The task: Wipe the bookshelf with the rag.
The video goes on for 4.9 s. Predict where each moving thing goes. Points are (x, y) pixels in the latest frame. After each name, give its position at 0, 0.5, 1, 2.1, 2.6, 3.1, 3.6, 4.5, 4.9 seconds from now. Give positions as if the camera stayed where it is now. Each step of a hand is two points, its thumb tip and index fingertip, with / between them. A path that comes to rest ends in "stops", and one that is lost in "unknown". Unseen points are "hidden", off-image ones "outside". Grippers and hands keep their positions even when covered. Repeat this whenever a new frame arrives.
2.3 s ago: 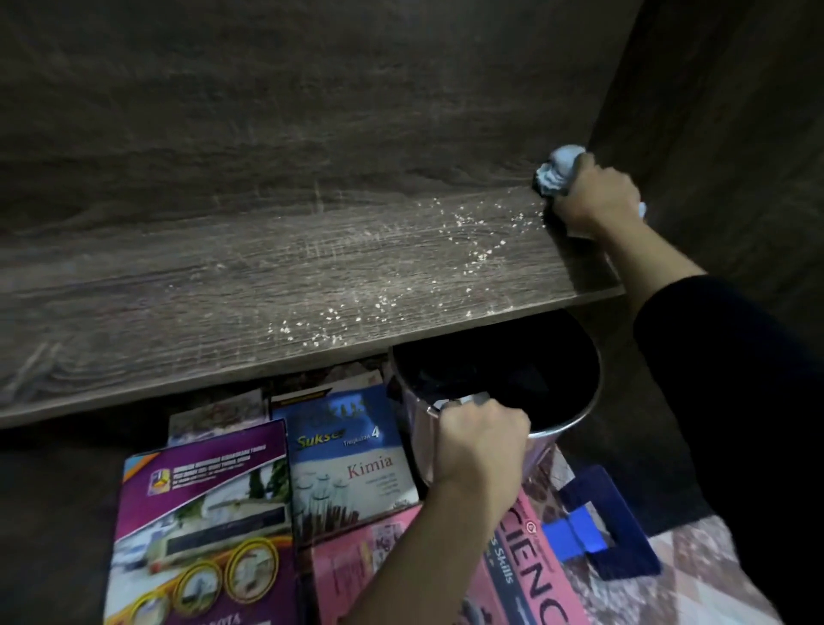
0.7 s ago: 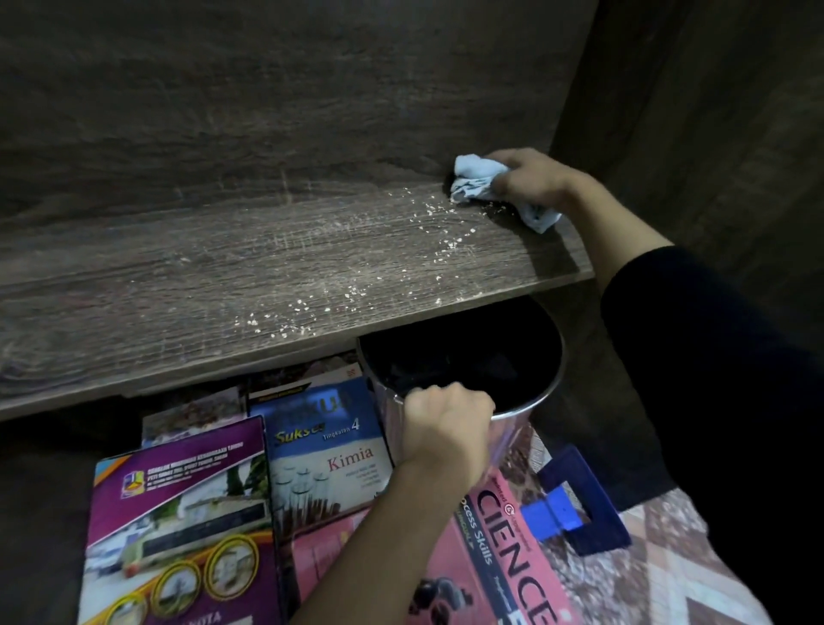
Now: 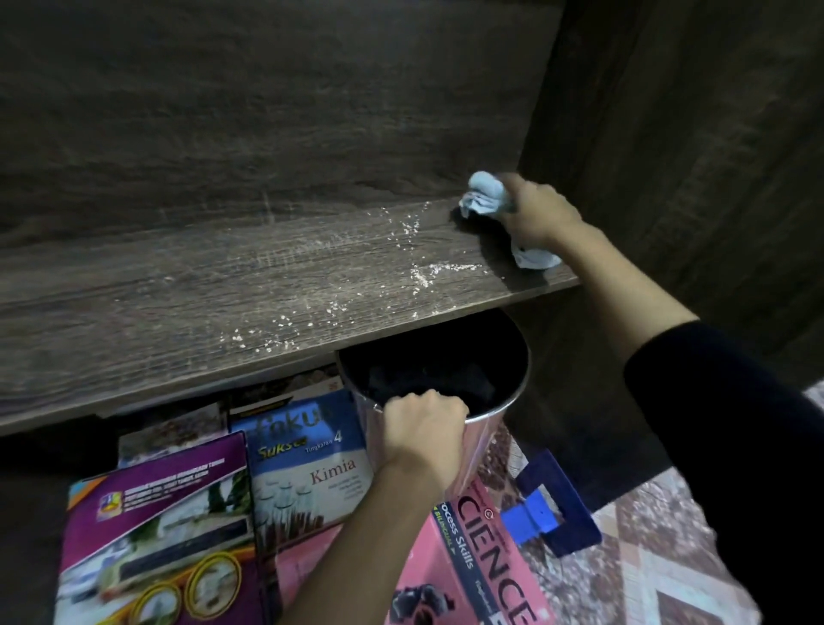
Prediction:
light blue rag: (492, 201) (447, 244) (435, 288) (420, 201) (396, 208) (396, 238) (415, 295) (419, 290) (538, 219)
shiny metal waste bin: (438, 384) (438, 389) (429, 395) (406, 388) (418, 383) (421, 385) (422, 394) (414, 402) (420, 394)
left hand: (443, 415)/(456, 400) (439, 412)/(446, 411) (432, 409)/(440, 403) (409, 413)/(415, 402) (417, 409)/(425, 401) (419, 411)/(425, 399) (423, 412)/(434, 405) (421, 419)/(428, 406) (423, 416)/(437, 404)
right hand: (500, 214)/(498, 186) (462, 259)/(449, 218) (457, 304)/(438, 260) (425, 212)/(419, 192) (401, 207)/(380, 203) (402, 234)/(383, 232) (427, 292)/(406, 288) (431, 301)/(419, 276) (548, 229)/(556, 212)

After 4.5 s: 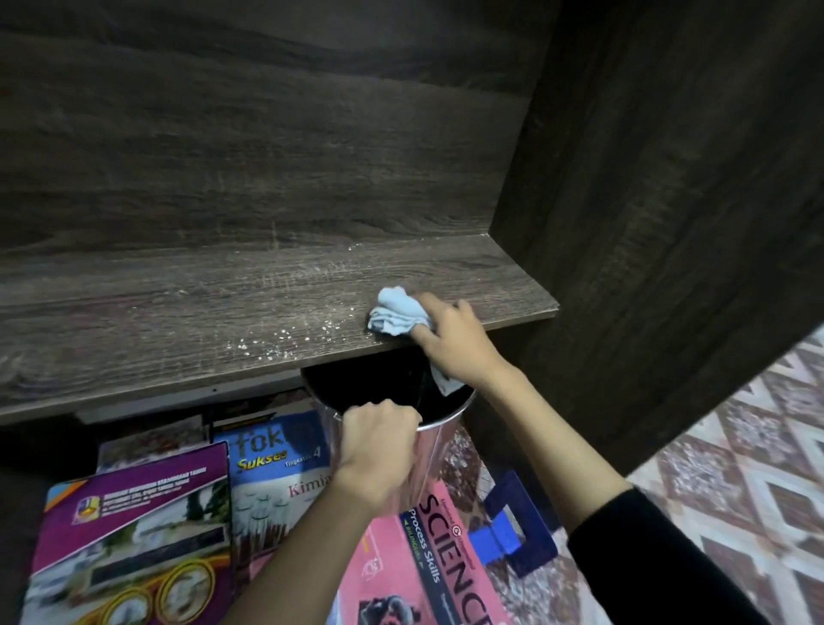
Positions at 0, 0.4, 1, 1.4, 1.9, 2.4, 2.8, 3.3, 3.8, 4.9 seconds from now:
light blue rag: (403, 314) (507, 261) (418, 241) (365, 240) (353, 234) (309, 256) (322, 275) (289, 266) (307, 309) (283, 289)
shiny metal waste bin: (393, 412) (398, 406) (386, 401) (370, 407) (358, 405) (347, 411) (348, 409) (348, 406) (337, 425) (269, 452)
left hand: (399, 428)/(405, 417) (400, 424)/(413, 416) (384, 417)/(394, 413) (369, 422)/(377, 412) (359, 420)/(366, 411) (352, 423)/(356, 413) (355, 425)/(360, 414) (349, 417)/(355, 404) (337, 438)/(345, 418) (265, 478)/(280, 452)
right hand: (413, 324)/(404, 303) (514, 270)/(523, 256) (415, 245)/(427, 231) (373, 240)/(370, 223) (363, 239)/(340, 217) (327, 261)/(313, 242) (350, 273)/(322, 257) (309, 259)/(287, 246) (344, 316)/(300, 290) (297, 305)/(299, 291)

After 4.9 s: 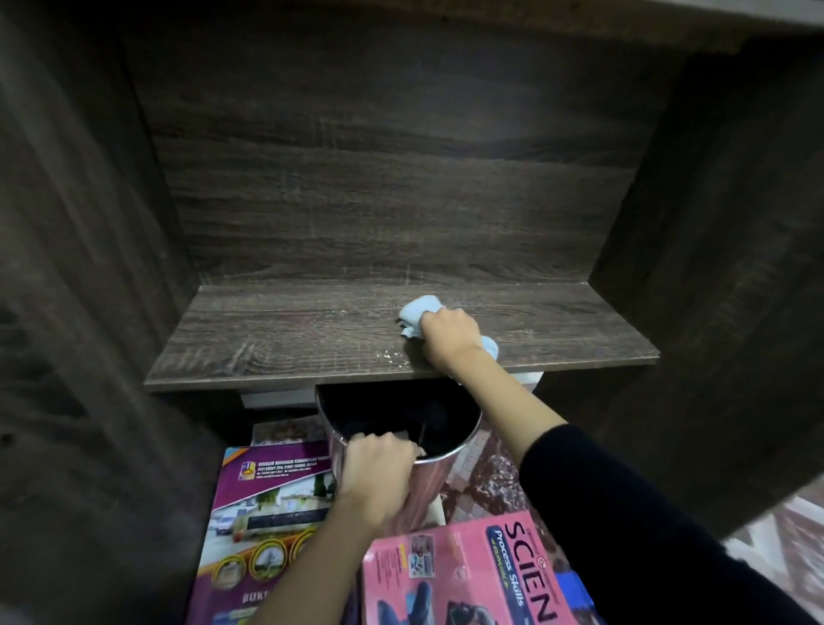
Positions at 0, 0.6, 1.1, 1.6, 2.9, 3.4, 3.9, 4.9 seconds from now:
light blue rag: (420, 316) (367, 353) (422, 362) (600, 305) (570, 280) (569, 279) (540, 285) (542, 310)
shiny metal waste bin: (400, 441) (396, 444) (401, 448) (488, 428) (539, 418) (537, 417) (534, 414) (527, 419)
left hand: (398, 459)/(407, 443) (395, 460)/(404, 447) (404, 469)/(411, 452) (495, 446)/(504, 439) (545, 485)/(539, 463) (535, 490)/(538, 464) (535, 494)/(534, 465) (524, 430)/(531, 430)
right hand: (431, 329)/(430, 319) (398, 358)/(365, 338) (450, 371)/(421, 348) (616, 325)/(617, 312) (579, 289)/(583, 264) (569, 279)/(578, 264) (542, 279)/(549, 266) (522, 288)/(523, 280)

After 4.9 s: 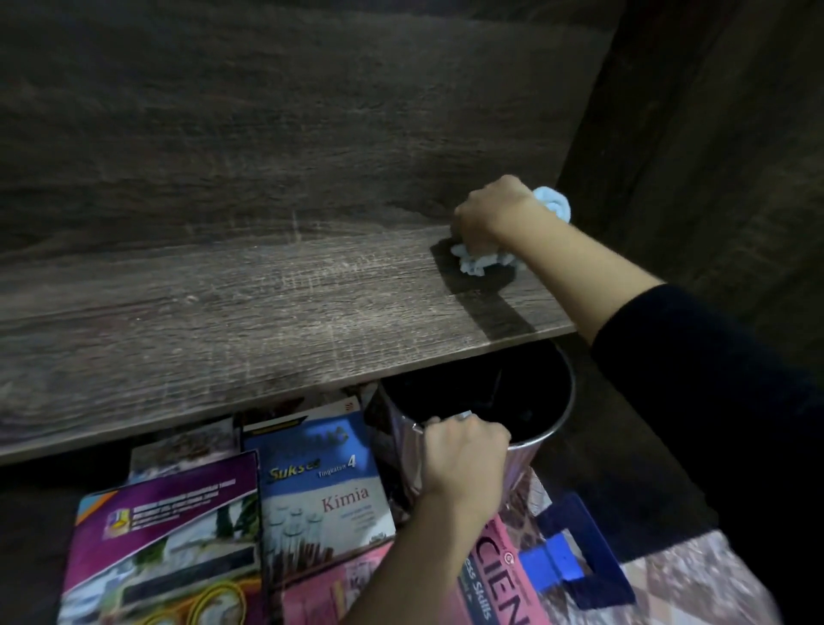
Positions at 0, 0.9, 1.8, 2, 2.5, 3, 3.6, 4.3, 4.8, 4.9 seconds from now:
light blue rag: (492, 259) (488, 217) (467, 246) (475, 267) (520, 249) (462, 335) (558, 255) (480, 345) (382, 254) (336, 256)
shiny metal waste bin: (480, 416) (476, 415) (481, 416) (478, 420) (475, 422) (479, 433) (468, 426) (453, 439) (399, 456) (368, 461)
left hand: (477, 436)/(487, 429) (479, 440)/(485, 431) (484, 441)/(493, 431) (483, 445)/(489, 439) (481, 446)/(481, 437) (487, 444)/(501, 433) (481, 452)/(482, 440) (473, 448)/(472, 439) (396, 469)/(410, 445) (366, 480)/(379, 450)
right hand: (463, 232)/(463, 220) (496, 217)/(494, 195) (478, 239)/(458, 227) (492, 260)/(456, 253) (529, 260)/(535, 238) (478, 331)/(446, 311) (555, 278)/(570, 253) (503, 367)/(473, 330) (385, 269)/(404, 231) (345, 265)/(356, 227)

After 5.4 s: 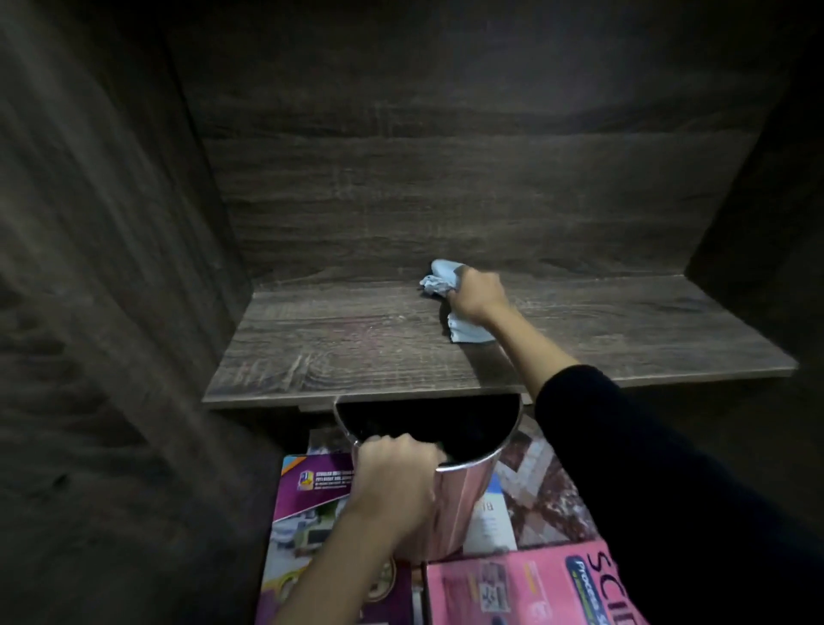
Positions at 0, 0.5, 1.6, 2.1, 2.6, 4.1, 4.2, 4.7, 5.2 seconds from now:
light blue rag: (445, 286) (364, 316) (495, 324) (480, 382) (576, 434) (651, 422) (647, 428) (651, 428) (649, 436)
shiny metal waste bin: (431, 461) (405, 463) (438, 482) (465, 488) (571, 507) (625, 452) (623, 456) (636, 465) (636, 465)
left hand: (428, 463)/(429, 445) (400, 460)/(410, 446) (424, 508)/(426, 487) (461, 508)/(467, 477) (555, 525)/(556, 494) (624, 477)/(622, 463) (623, 481)/(619, 473) (674, 488)/(658, 467) (636, 417)/(627, 424)
right hand: (452, 289)/(458, 284) (375, 322)/(357, 302) (518, 344)/(506, 310) (508, 421)/(478, 368) (602, 483)/(615, 419) (681, 449)/(668, 436) (679, 458)/(663, 447) (683, 458)/(674, 415) (682, 438)/(706, 432)

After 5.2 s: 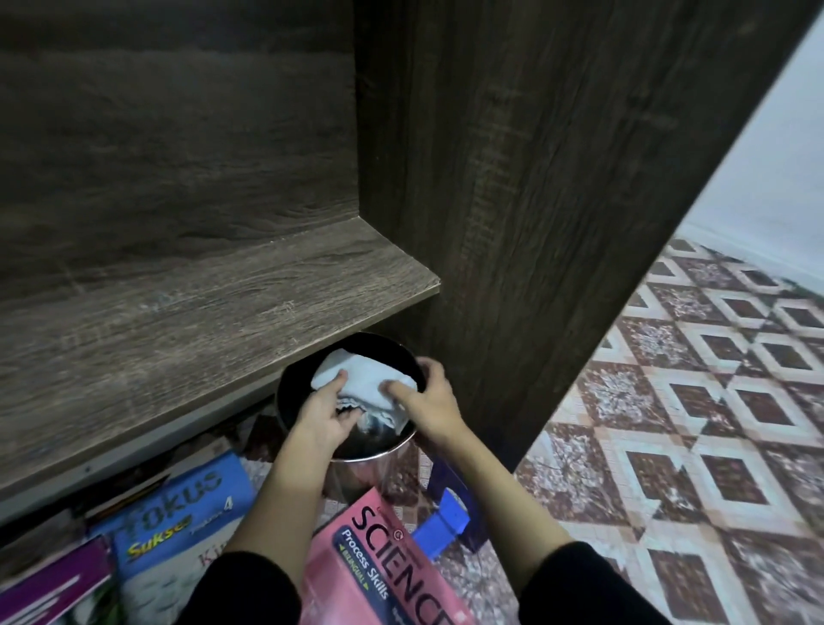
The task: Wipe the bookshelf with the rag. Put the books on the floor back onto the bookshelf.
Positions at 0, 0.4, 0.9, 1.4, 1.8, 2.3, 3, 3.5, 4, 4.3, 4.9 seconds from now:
light blue rag: (364, 384) (396, 380) (402, 269) (369, 232) (379, 241) (367, 240) (374, 244) stops
pink Science book: (369, 580) (369, 580) (369, 580) (369, 580) (369, 580) (369, 580) (369, 580) (369, 580) outside outside outside
left hand: (351, 371)/(351, 377) (396, 376)/(388, 385) (399, 245)/(380, 253) (369, 229)/(333, 213) (365, 237)/(337, 206) (283, 227)/(292, 208) outside (181, 518)/(203, 511) (306, 575)/(292, 552) (324, 548)/(300, 550) (347, 553)/(291, 529)
right hand: (376, 381)/(404, 361) (421, 386)/(438, 373) (450, 291)/(462, 264) (392, 251)/(410, 238) (387, 254)/(415, 233) (365, 263)/(383, 244) outside/(7, 435) (309, 526)/(320, 523) outside outside (390, 606)/outside

